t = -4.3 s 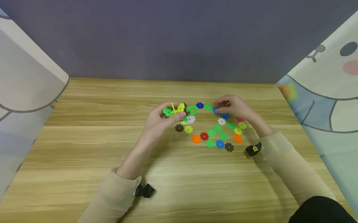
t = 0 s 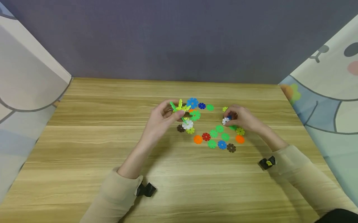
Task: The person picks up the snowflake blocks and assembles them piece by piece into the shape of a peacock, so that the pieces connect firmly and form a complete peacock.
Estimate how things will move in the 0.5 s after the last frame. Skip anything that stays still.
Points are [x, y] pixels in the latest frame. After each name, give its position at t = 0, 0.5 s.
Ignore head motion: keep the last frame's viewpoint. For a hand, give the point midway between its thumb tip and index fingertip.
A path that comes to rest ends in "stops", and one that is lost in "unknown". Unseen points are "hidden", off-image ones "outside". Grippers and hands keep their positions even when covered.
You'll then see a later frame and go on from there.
light blue snowflake block: [192, 103] [196, 111]
white snowflake block: [225, 121] [223, 109]
right hand: [226, 123] [224, 108]

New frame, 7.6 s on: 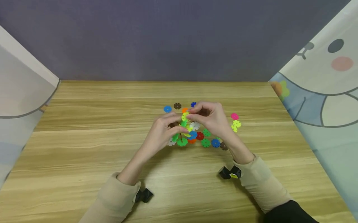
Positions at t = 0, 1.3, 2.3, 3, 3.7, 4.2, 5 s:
multicolored snowflake block assembly: [186, 132] [173, 110] [147, 94] [153, 96] [158, 97] [155, 98] [146, 96]
light blue snowflake block: [192, 135] [182, 101] [151, 83] [157, 84] [163, 86] [161, 88] [149, 84]
white snowflake block: [194, 126] [169, 98] [138, 85] [144, 85] [148, 86] [147, 87] [135, 85]
yellow snowflake block: [186, 116] [157, 104] [129, 95] [136, 95] [140, 95] [137, 95] [126, 95]
orange snowflake block: [185, 111] hidden [186, 110] [187, 108] [183, 108] [179, 112] [172, 106]
left hand: [188, 127] [174, 110] [147, 92] [153, 94] [158, 96] [161, 101] [153, 96]
right hand: [188, 118] [189, 100] [185, 112] [185, 108] [181, 108] [177, 113] [180, 109]

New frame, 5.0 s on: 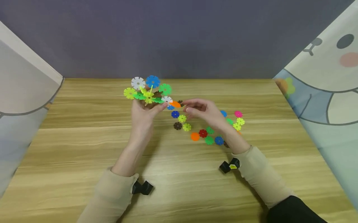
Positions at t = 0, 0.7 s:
right hand: [184, 107] [180, 119]

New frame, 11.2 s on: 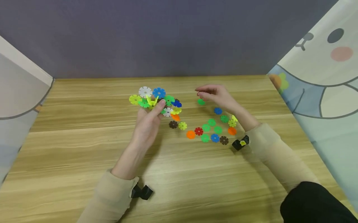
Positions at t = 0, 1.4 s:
right hand: [198, 91] [197, 99]

